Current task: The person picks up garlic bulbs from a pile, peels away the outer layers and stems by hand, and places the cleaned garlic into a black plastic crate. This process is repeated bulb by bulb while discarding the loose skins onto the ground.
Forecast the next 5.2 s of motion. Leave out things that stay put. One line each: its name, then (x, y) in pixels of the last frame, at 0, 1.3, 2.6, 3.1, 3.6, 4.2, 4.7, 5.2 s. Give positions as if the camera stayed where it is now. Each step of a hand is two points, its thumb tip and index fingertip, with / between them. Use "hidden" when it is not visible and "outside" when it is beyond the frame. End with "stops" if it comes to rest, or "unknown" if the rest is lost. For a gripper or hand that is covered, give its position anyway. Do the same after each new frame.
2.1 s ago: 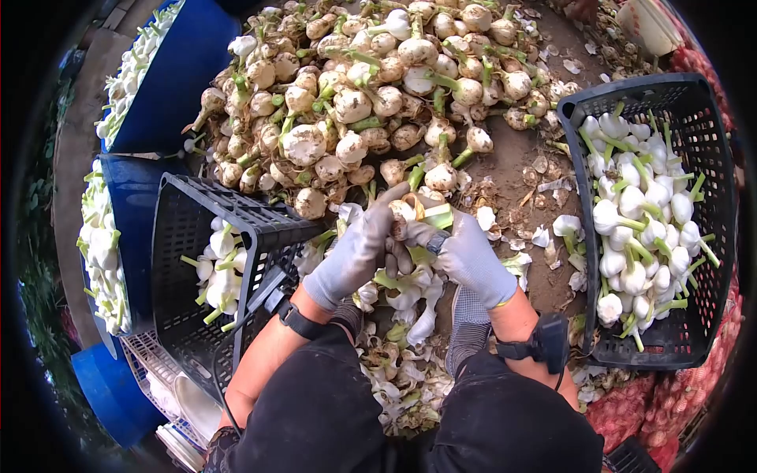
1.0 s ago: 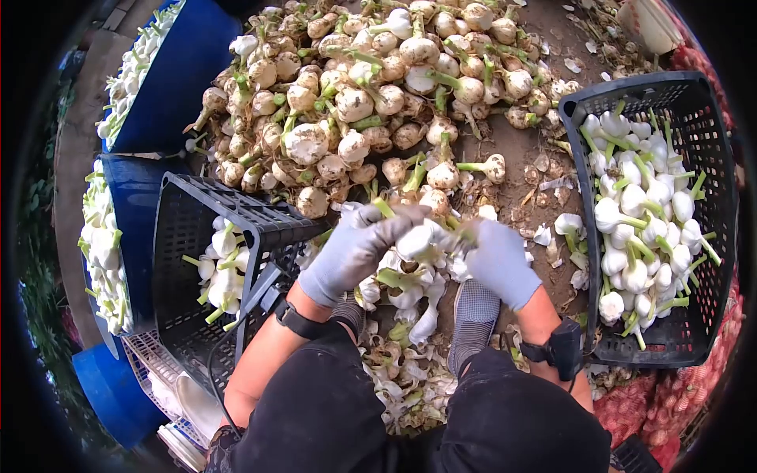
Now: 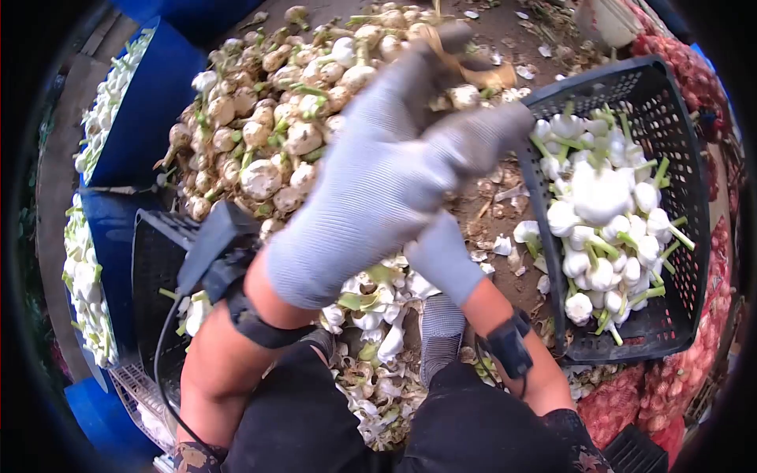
garlic bulb: hidden (359, 235) (360, 230) (363, 240) (324, 205) (342, 208) (378, 235) hidden
left hand: (510, 123)/(499, 65) (333, 213)/(376, 210) (341, 215)/(370, 202) (393, 262)/(376, 219) (294, 191)/(328, 182) (315, 200)/(338, 193) (359, 217)/(365, 224) (349, 187)/(359, 178)
right hand: (401, 233)/(388, 213) (395, 242)/(388, 227) (400, 236)/(404, 229) (379, 260)/(373, 251) (387, 362)/(374, 335) (419, 210)/(401, 193) (413, 213)/(414, 205) (385, 198)/(402, 185)

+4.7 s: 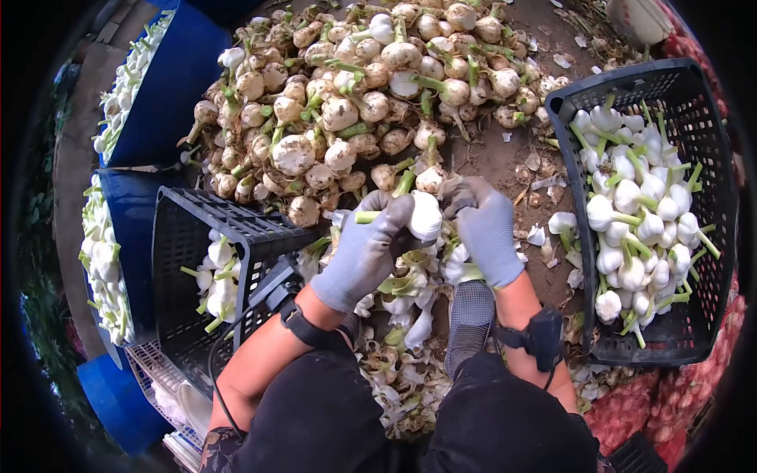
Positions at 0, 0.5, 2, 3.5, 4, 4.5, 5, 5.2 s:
garlic bulb: (431, 181) (428, 176) (382, 206) (404, 204) (354, 190) (710, 194) (679, 191) (679, 191)
garlic bulb: (419, 210) (419, 210) (419, 210) (419, 210) (419, 210) (419, 210) (419, 210) (406, 229)
left hand: (402, 196)/(406, 204) (393, 164)/(402, 155) (399, 204)/(378, 162) (413, 221)/(393, 205) (320, 178)/(361, 168) (437, 150)/(439, 135) (404, 322)/(401, 311) (405, 243)/(399, 198)
right hand: (453, 195)/(454, 188) (422, 179)/(439, 167) (421, 232)/(410, 227) (430, 231)/(429, 204) (459, 248)/(463, 240) (431, 244)/(419, 213) (447, 247)/(450, 215) (436, 238)/(428, 217)

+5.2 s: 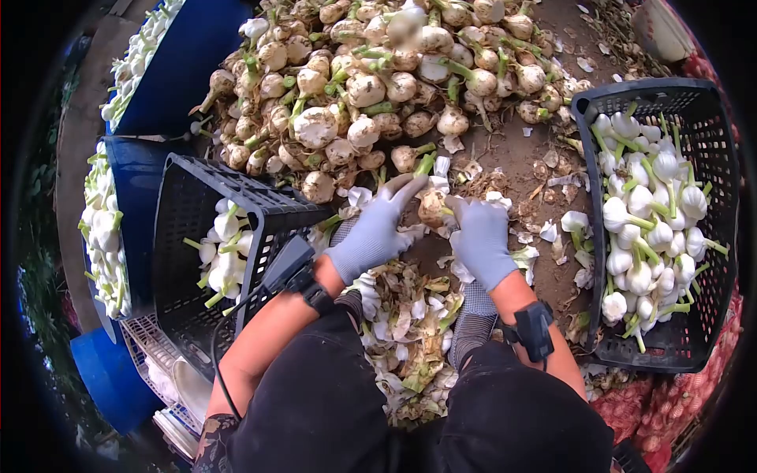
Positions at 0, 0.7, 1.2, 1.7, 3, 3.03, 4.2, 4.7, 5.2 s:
garlic bulb: (434, 209) (420, 207) (406, 210) (401, 191) (376, 183) (377, 186) hidden hidden hidden
garlic bulb: hidden hidden hidden hidden hidden hidden (406, 195) (391, 184) (383, 194)
small knife: hidden (457, 207) (460, 227) (441, 226) hidden hidden (452, 206) (443, 223) (430, 233)
left hand: (425, 225)/(423, 180) (426, 231)/(422, 179) (420, 250)/(420, 181) (409, 224)/(409, 183) (354, 171)/(378, 164) (343, 169)/(363, 162) (425, 215)/(418, 163) (370, 166)/(413, 163) (404, 198)/(394, 170)
right hand: (454, 224)/(448, 202) (444, 197)/(436, 193) (442, 216)/(438, 211) (437, 222)/(426, 209) (414, 314)/(393, 295) (422, 290)/(404, 269) (432, 180)/(422, 200) (428, 197)/(430, 184) (417, 219)/(406, 209)

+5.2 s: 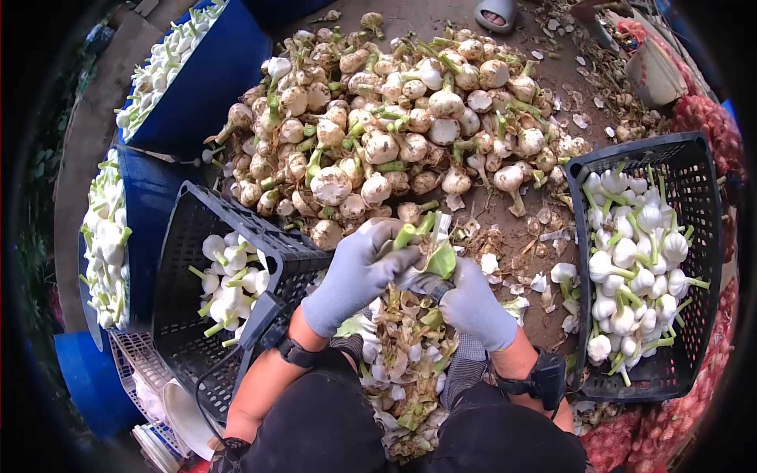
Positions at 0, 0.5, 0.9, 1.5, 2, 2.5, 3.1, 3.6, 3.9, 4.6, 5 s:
garlic bulb: (396, 252) (312, 217) hidden hidden hidden hidden hidden hidden hidden hidden hidden
garlic bulb: hidden hidden (449, 111) (548, 119) (625, 109) hidden hidden hidden hidden hidden hidden
garlic bulb: (509, 179) (509, 179) (509, 179) (509, 179) (509, 178) (417, 253) (403, 263) (392, 248) (393, 260) (383, 270) (330, 236)
small knife: (435, 287) hidden hidden hidden hidden hidden (448, 277) (440, 275) (429, 302) hidden hidden
left hand: (418, 259)/(407, 231) (283, 202)/(303, 185) (242, 218)/(237, 186) (345, 224)/(357, 210) (372, 232)/(382, 218) (415, 275)/(415, 225) (412, 294)/(402, 234) (398, 261)/(393, 221) (382, 242)/(383, 225) (357, 238)/(385, 242) (287, 212)/(329, 200)
right hand: (424, 275)/(415, 266) (414, 315)/(410, 283) (458, 123)/(444, 93) (580, 140)/(557, 113) (509, 190)/(516, 162) (459, 255)/(422, 198) (433, 260)/(419, 277) (422, 264)/(423, 266) (411, 297)/(402, 288) (439, 298)/(441, 294) (385, 324)/(380, 289)

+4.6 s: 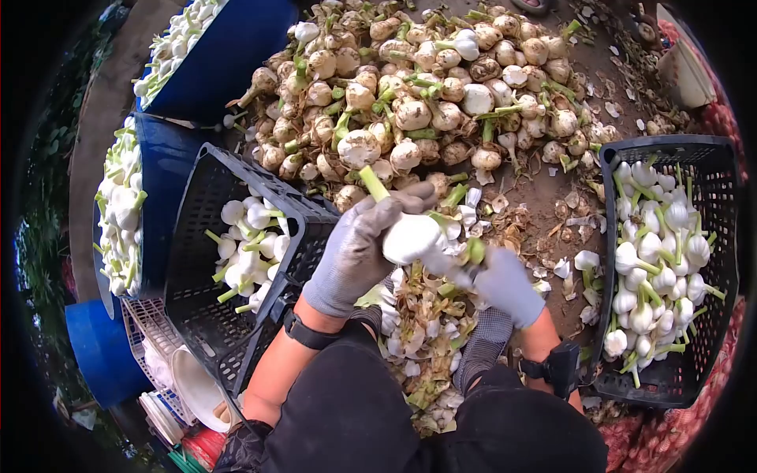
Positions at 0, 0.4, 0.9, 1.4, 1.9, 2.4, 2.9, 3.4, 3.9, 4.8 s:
garlic bulb: (410, 238) (358, 198) (209, 199) hidden hidden hidden hidden hidden hidden hidden
garlic bulb: hidden (494, 255) (494, 255) (461, 239) (454, 228) (448, 224) (461, 224) (483, 195) (551, 236) (625, 293)
garlic bulb: hidden hidden hidden hidden hidden hidden hidden hidden (471, 225) (442, 222)
small knife: hidden hidden hidden (496, 255) (498, 256) (489, 258) (468, 269) hidden hidden (482, 261)
left hand: (389, 199)/(417, 206) (314, 169)/(359, 160) (193, 186)/(175, 165) (467, 261)/(474, 218) (466, 253)/(464, 206) (436, 208)/(460, 206) (460, 239)/(453, 228) (443, 164)/(468, 158) (454, 237)/(446, 210) (445, 212)/(449, 188)
right hand: (465, 272)/(466, 269) (410, 294)/(407, 257) (439, 316)/(404, 306) (475, 248)/(467, 234) (485, 232)/(467, 241) (471, 240)/(470, 226) (467, 259)/(460, 248) (463, 330)/(450, 320) (469, 236)/(465, 213) (468, 233)/(466, 231)

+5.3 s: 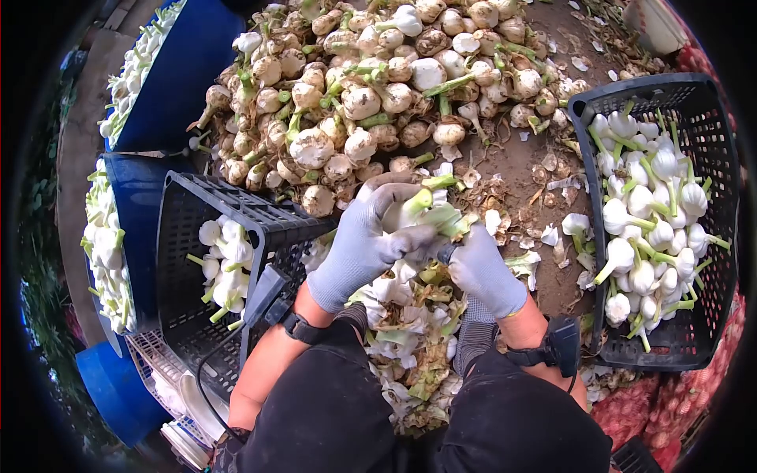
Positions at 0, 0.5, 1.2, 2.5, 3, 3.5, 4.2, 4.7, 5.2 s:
garlic bulb: (399, 215) (384, 196) (170, 244) hidden hidden hidden hidden hidden hidden
garlic bulb: (468, 110) (468, 110) (468, 110) (468, 110) (468, 110) (468, 110) (468, 110) (420, 213) (410, 215)
small knife: (444, 252) hidden hidden (446, 230) (445, 239) hidden hidden (461, 222) (448, 227)
left hand: (431, 228)/(414, 190) (344, 172)/(382, 165) (147, 228)/(124, 192) (424, 245)/(435, 201) (434, 242)/(442, 200) (399, 200)/(416, 203) (405, 159)/(414, 145) (455, 242)/(443, 185) (437, 226)/(432, 195)
right hand: (431, 237)/(424, 229) (432, 332)/(426, 328) (502, 173)/(488, 153) (439, 219)/(433, 216) (427, 232)/(419, 204) (465, 242)/(456, 222) (475, 158)/(475, 136) (443, 211)/(430, 202) (452, 220)/(458, 225)

